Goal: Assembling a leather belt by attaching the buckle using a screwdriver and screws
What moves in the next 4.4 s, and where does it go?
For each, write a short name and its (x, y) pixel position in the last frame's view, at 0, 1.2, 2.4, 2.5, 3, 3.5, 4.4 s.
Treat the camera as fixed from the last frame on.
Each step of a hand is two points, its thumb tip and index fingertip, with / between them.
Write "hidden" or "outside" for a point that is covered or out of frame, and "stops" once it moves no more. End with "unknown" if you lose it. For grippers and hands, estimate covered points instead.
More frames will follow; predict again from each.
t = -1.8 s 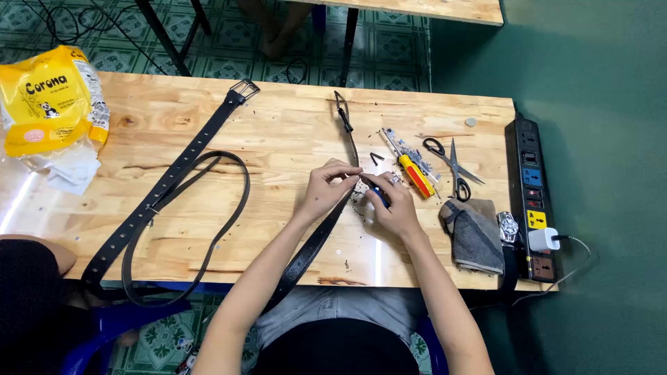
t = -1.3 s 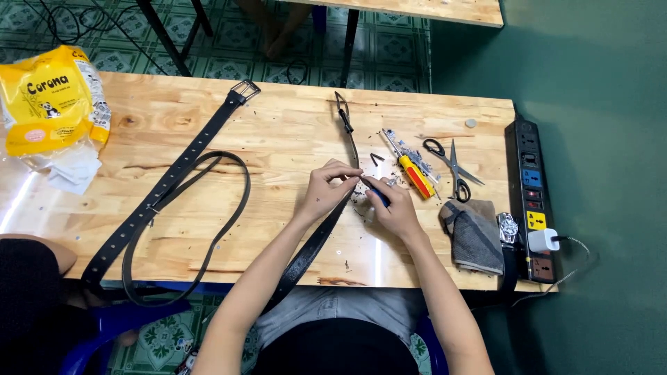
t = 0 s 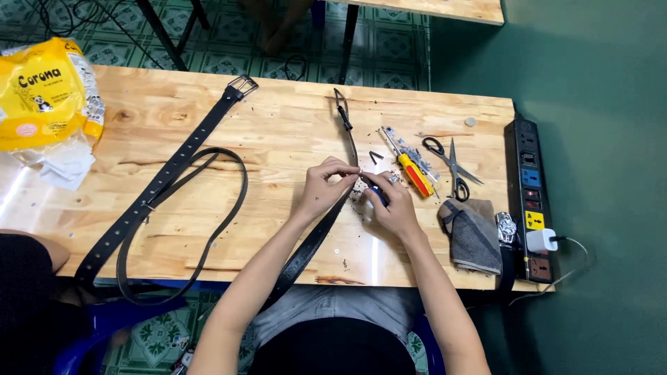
left hand: (359, 176)/(359, 167) (360, 176)/(358, 165) (359, 176)/(361, 163) (360, 175)/(360, 160) (359, 176)/(358, 162) (357, 177)/(356, 162) (360, 178)/(345, 165)

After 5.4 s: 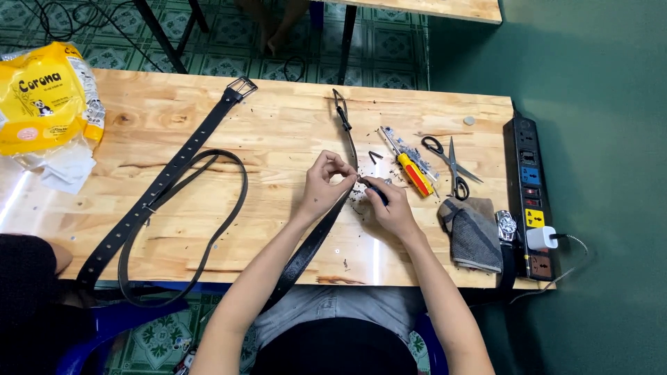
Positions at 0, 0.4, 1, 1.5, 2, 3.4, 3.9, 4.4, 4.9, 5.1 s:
plain black leather belt with single-prong buckle: (331, 216) (331, 216) (331, 216) (331, 216) (330, 216) (331, 217) (329, 218) (329, 221) (327, 201) (324, 190)
left hand: (356, 177)/(343, 166) (358, 177)/(343, 165) (356, 179)/(341, 168) (356, 174)/(342, 163) (358, 177)/(342, 168) (358, 177)/(343, 165) (354, 179)/(339, 164) (360, 191)/(366, 174) (344, 173)/(343, 168) (334, 159)/(338, 153)
right hand: (365, 188)/(359, 180) (366, 187)/(361, 176) (363, 191)/(359, 181) (368, 184)/(363, 171) (364, 189)/(361, 176) (364, 190)/(363, 176) (362, 191)/(362, 180) (373, 187)/(375, 175) (372, 182)/(375, 169) (375, 171)/(377, 162)

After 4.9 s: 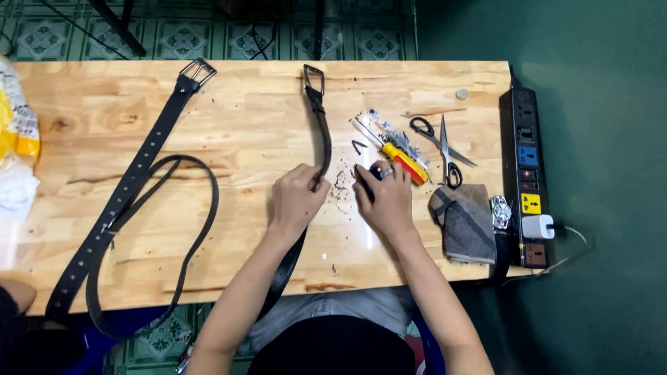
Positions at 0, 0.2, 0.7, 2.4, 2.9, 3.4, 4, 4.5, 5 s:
plain black leather belt with single-prong buckle: (308, 203) (304, 191) (321, 166) (298, 195) (298, 195) (298, 195) (309, 190) (301, 187) (280, 190)
blue-handled cutting pliers: (368, 181) (370, 180) (374, 156) (369, 191) stops
left hand: (323, 179)/(322, 173) (311, 165)/(315, 157) (325, 151)/(332, 128) unknown
right hand: (355, 186)/(358, 171) (358, 176)/(359, 166) (364, 155)/(365, 153) unknown

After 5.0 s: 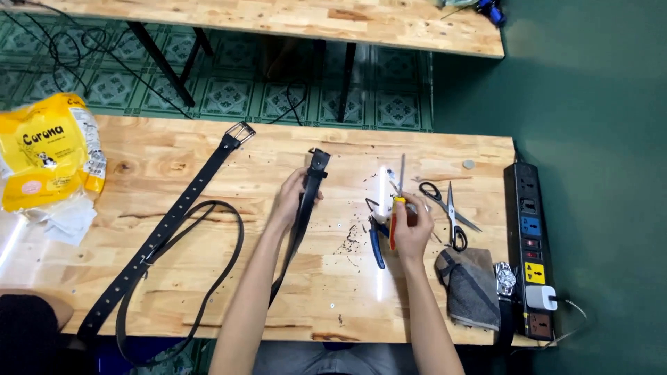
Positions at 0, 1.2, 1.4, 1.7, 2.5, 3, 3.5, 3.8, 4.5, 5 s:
plain black leather belt with single-prong buckle: (297, 233) (301, 235) (304, 234) (303, 235) (304, 234) (306, 234) (306, 234) (306, 233) (306, 236) (311, 241)
yellow and red screwdriver: (399, 204) (357, 208) (353, 207) (356, 207) (363, 205) (363, 201) stops
right hand: (400, 201)/(401, 193) (358, 224)/(358, 201) (358, 219)/(357, 201) (359, 216)/(359, 199) (371, 213)/(370, 202) (383, 203)/(374, 199) (366, 213)/(383, 189) (379, 205)/(387, 189) stops

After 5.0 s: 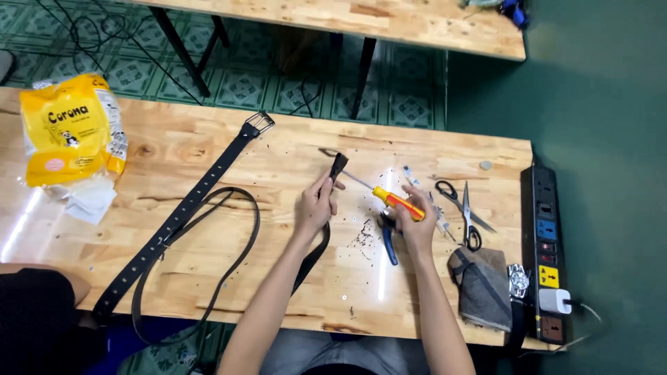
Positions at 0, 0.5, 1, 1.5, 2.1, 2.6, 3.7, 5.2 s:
plain black leather belt with single-prong buckle: (325, 234) (321, 259) (319, 247) stops
yellow and red screwdriver: (386, 196) (398, 206) (391, 201) (386, 200) stops
left hand: (327, 181)/(333, 168) (333, 201)/(336, 188) (336, 183)/(337, 186) (332, 181)/(333, 184) (333, 182)/(335, 184) (334, 182)/(335, 182) (328, 180)/(332, 183) (328, 180)/(331, 181)
right hand: (402, 202)/(408, 187) (415, 204)/(420, 193) (417, 196)/(412, 194) (412, 199)/(404, 197) (408, 203)/(409, 192) (413, 199)/(406, 196) (408, 201)/(403, 195) (402, 201)/(404, 192)

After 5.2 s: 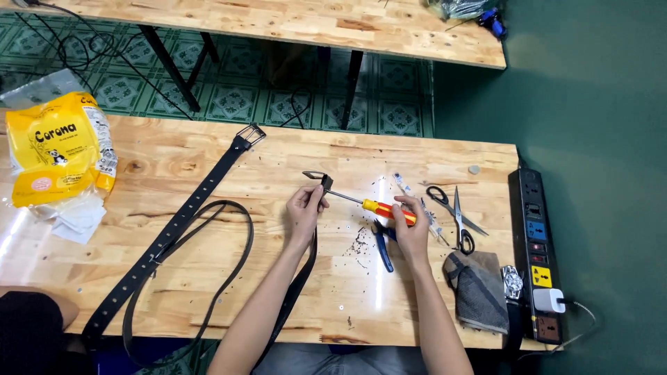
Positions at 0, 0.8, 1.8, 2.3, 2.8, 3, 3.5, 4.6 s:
yellow and red screwdriver: (375, 206) (375, 206) (370, 205) (373, 205) (379, 202) (378, 203) (381, 205) (443, 202)
right hand: (394, 205)/(396, 196) (402, 208)/(420, 179) (398, 209)/(425, 179) (400, 209)/(423, 179) (396, 206)/(405, 186) (394, 208)/(403, 188) (398, 206)/(401, 190) (436, 203)/(443, 196)

